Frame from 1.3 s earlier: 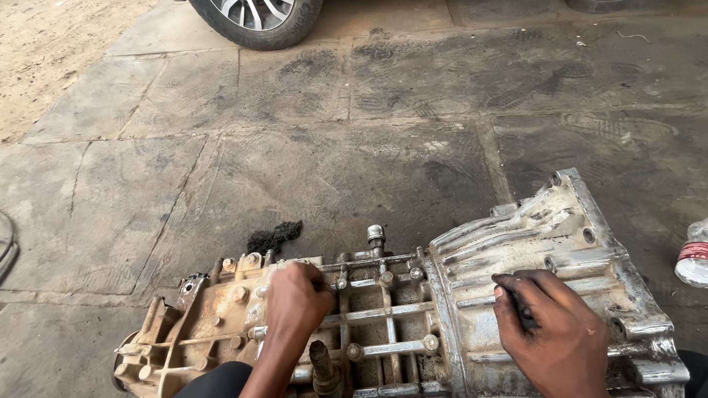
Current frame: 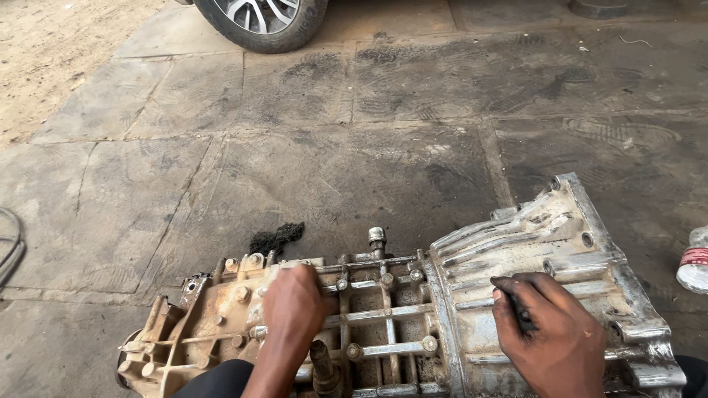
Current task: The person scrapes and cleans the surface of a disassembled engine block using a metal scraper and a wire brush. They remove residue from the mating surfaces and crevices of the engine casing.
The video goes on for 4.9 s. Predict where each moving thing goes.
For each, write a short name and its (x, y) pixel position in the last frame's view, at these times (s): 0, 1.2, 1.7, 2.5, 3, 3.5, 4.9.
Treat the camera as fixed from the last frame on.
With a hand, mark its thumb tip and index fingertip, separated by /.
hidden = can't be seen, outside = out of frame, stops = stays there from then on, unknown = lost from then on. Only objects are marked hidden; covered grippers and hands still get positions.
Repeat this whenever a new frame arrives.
flat metal scraper blade: hidden (326, 278) (325, 268) (326, 270) (319, 262) (298, 249) (300, 272)
left hand: (315, 296)/(314, 294) (319, 269)/(315, 266) (326, 284)/(322, 279) (323, 290)/(325, 285) (319, 285)/(320, 278) (305, 274)/(305, 272) (303, 291)/(305, 288)

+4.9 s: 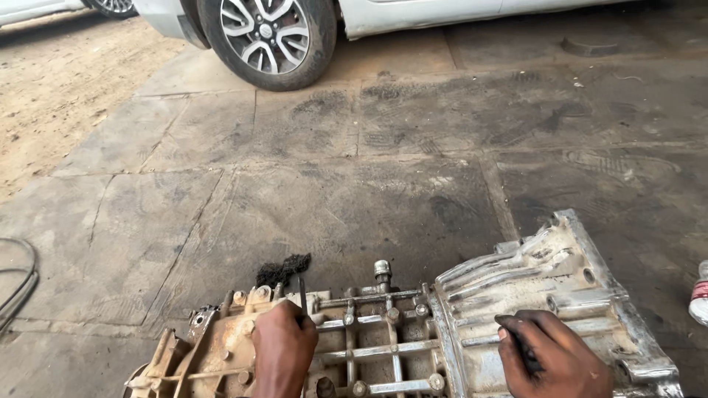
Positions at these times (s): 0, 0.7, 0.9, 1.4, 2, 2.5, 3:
flat metal scraper blade: (303, 301) (308, 277) (297, 281) (308, 302) (268, 293) (294, 329) (231, 354)
left hand: (305, 320)/(308, 316) (308, 304)/(304, 293) (285, 303)/(280, 296) (284, 317)/(292, 307) (279, 293)/(267, 285) (261, 334)/(255, 324) (182, 394)/(181, 382)
right hand: (499, 327)/(505, 317) (500, 327)/(504, 313) (500, 327)/(504, 313) (500, 328)/(504, 316) (490, 321)/(504, 316) (508, 337)/(518, 323) (531, 327)/(540, 320)

